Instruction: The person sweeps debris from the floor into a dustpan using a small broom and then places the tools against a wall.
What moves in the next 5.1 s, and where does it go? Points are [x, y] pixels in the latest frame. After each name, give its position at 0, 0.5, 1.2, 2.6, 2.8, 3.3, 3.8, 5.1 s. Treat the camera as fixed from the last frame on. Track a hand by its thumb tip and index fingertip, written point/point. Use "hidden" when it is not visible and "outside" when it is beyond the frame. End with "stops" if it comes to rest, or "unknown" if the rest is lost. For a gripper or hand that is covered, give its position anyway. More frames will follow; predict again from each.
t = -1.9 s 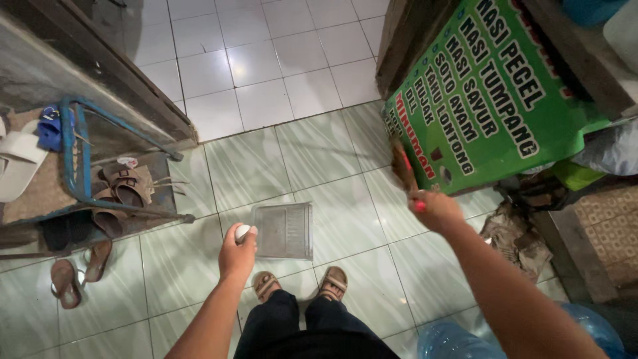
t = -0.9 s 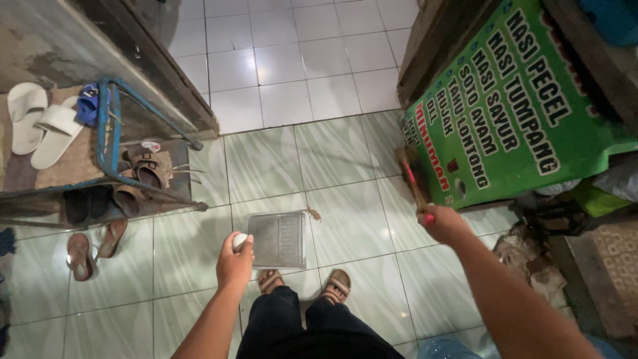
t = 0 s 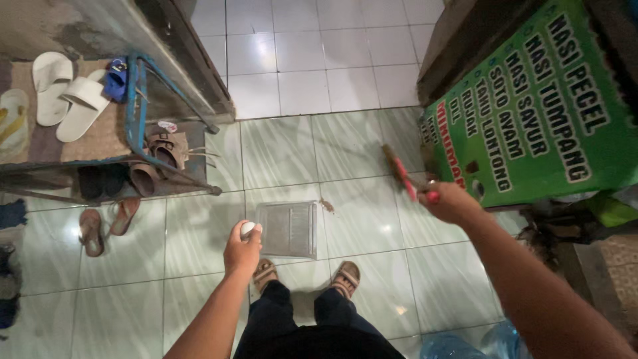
broom with pink head and handle tip: [403, 176] [348, 202] [251, 152] [213, 170] [247, 176] [202, 142] [267, 169] [290, 173]
gray dustpan with white handle: [285, 229] [250, 233] [222, 219] [204, 234] [203, 234] [208, 227] [209, 225] [229, 223]
left hand: [259, 228]/[248, 223] [233, 226]/[223, 222] [201, 218]/[193, 212] [185, 236]/[178, 233] [187, 234]/[178, 230] [190, 228]/[184, 225] [196, 226]/[187, 221] [215, 226]/[208, 219]
right hand: [420, 198]/[420, 193] [355, 247]/[357, 246] [300, 164]/[300, 167] [280, 197]/[279, 192] [315, 189]/[316, 189] [257, 151]/[256, 154] [342, 177]/[340, 179] [376, 179]/[376, 180]

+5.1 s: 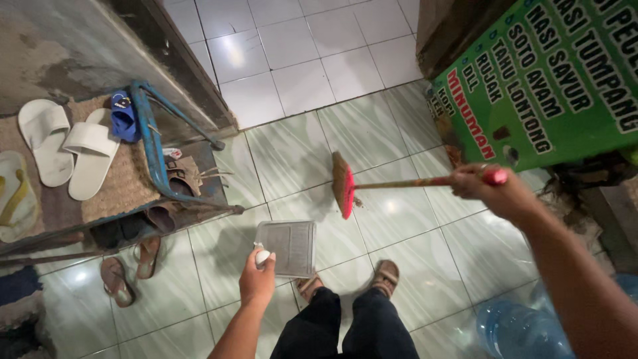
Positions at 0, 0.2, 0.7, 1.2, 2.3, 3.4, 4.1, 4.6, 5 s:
broom with pink head and handle tip: [352, 186] [367, 165] [385, 157] [398, 198] [391, 227] [405, 271] [351, 286] [306, 261] [364, 300]
gray dustpan with white handle: [285, 248] [292, 244] [316, 256] [339, 272] [323, 300] [314, 321] [310, 334] [295, 346] [291, 344]
left hand: [273, 255]/[260, 249] [275, 254]/[261, 249] [302, 272]/[286, 269] [320, 286]/[307, 287] [311, 310]/[296, 305] [302, 335]/[289, 323] [294, 345]/[280, 336] outside/[261, 356] [274, 354]/[264, 346]
right hand: [458, 177]/[452, 177] [463, 159]/[456, 158] [397, 184]/[398, 179] [441, 249]/[434, 241] [421, 294]/[419, 284] [415, 338]/[415, 332] [421, 304]/[415, 292] [382, 286]/[375, 280] [467, 314]/[457, 311]

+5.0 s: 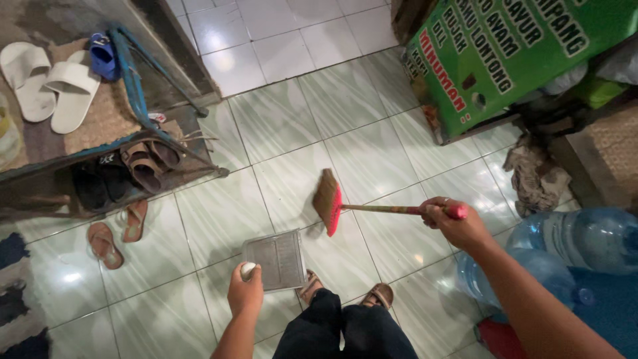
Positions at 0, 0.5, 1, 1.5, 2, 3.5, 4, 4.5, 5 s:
broom with pink head and handle tip: [339, 206] [350, 162] [365, 200] [418, 195] [524, 177] [556, 188] [605, 204] [578, 233] [592, 235]
gray dustpan with white handle: [274, 261] [283, 241] [294, 251] [320, 253] [369, 245] [425, 226] [443, 226] [445, 229] [450, 223]
left hand: [258, 267]/[248, 266] [266, 247]/[252, 244] [277, 254]/[267, 252] [300, 256]/[291, 254] [351, 250]/[340, 246] [413, 226]/[395, 224] [434, 225]/[414, 221] [433, 229]/[415, 224] [440, 209]/[421, 205]
right hand: [431, 205]/[424, 207] [396, 181]/[392, 173] [390, 286]/[388, 283] [495, 235]/[483, 228] [529, 213]/[527, 206] [551, 232]/[547, 232] outside outside outside

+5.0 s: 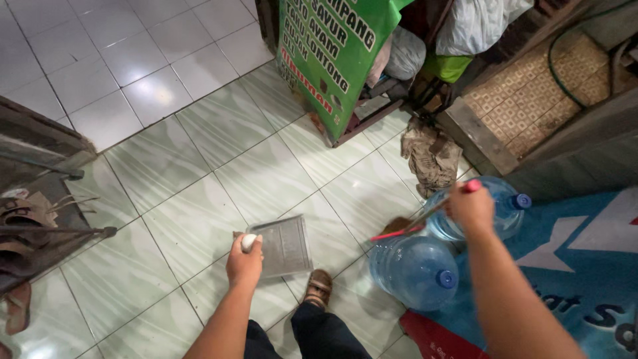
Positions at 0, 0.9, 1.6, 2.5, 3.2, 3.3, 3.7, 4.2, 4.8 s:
broom with pink head and handle tip: [409, 227] [412, 179] [338, 203] [316, 218] [323, 209] [310, 227] [292, 254] [290, 293] [289, 338]
gray dustpan with white handle: [279, 248] [276, 242] [258, 245] [240, 277] [230, 277] [228, 282] [214, 300] [188, 331] [187, 336]
left hand: [260, 239]/[249, 237] [256, 239]/[249, 238] [240, 248]/[229, 248] [214, 280]/[205, 281] [205, 288]/[197, 288] [204, 289]/[195, 289] [190, 307]/[183, 304] [175, 333]/[167, 327] [175, 343]/[167, 337]
right hand: [455, 185]/[450, 199] [402, 202]/[402, 201] [365, 204]/[369, 204] [341, 249]/[336, 239] [321, 278]/[326, 271] [317, 294]/[321, 289] [349, 274]/[350, 260] [285, 344]/[291, 333] outside/[343, 348]

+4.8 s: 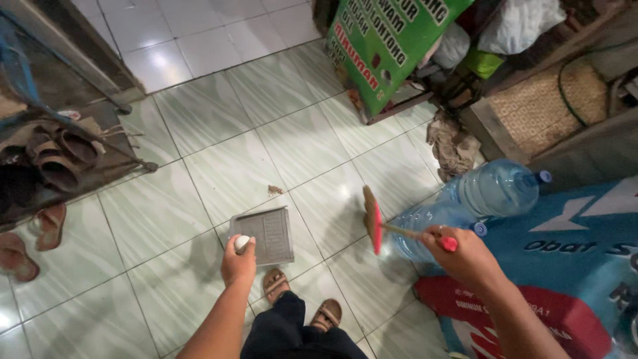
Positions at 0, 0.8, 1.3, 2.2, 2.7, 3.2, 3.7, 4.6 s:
broom with pink head and handle tip: [379, 225] [351, 263] [332, 228] [254, 239] [213, 197] [215, 200] [240, 198] [228, 186]
gray dustpan with white handle: [262, 237] [282, 265] [250, 284] [193, 300] [182, 284] [166, 298] [179, 297] [177, 249]
left hand: [254, 238]/[242, 236] [258, 263]/[248, 260] [226, 287]/[212, 286] [179, 301]/[167, 300] [171, 292]/[154, 290] [152, 307]/[142, 307] [148, 304]/[137, 306] [128, 244]/[122, 242]
right hand: [427, 239]/[428, 235] [369, 276]/[368, 271] [381, 243]/[379, 236] [297, 292]/[295, 287] [259, 241]/[257, 230] [277, 267]/[274, 257] [311, 225]/[310, 220] [256, 233]/[260, 229]

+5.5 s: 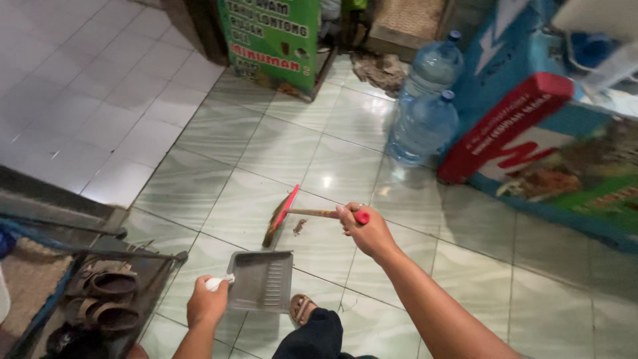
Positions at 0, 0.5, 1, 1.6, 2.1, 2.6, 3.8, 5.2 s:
broom with pink head and handle tip: [287, 210] [291, 253] [223, 292] [77, 330] [125, 318] [49, 324] [115, 346] outside
gray dustpan with white handle: [260, 281] [269, 303] [220, 345] outside outside outside outside outside
left hand: [226, 281]/[208, 278] [227, 301]/[211, 292] [169, 346]/[154, 339] outside outside outside outside outside
right hand: [338, 207]/[336, 221] [363, 268]/[357, 274] [298, 304]/[295, 305] [142, 322]/[151, 327] [176, 315]/[189, 314] [121, 330]/[130, 327] [170, 346]/[180, 338] outside

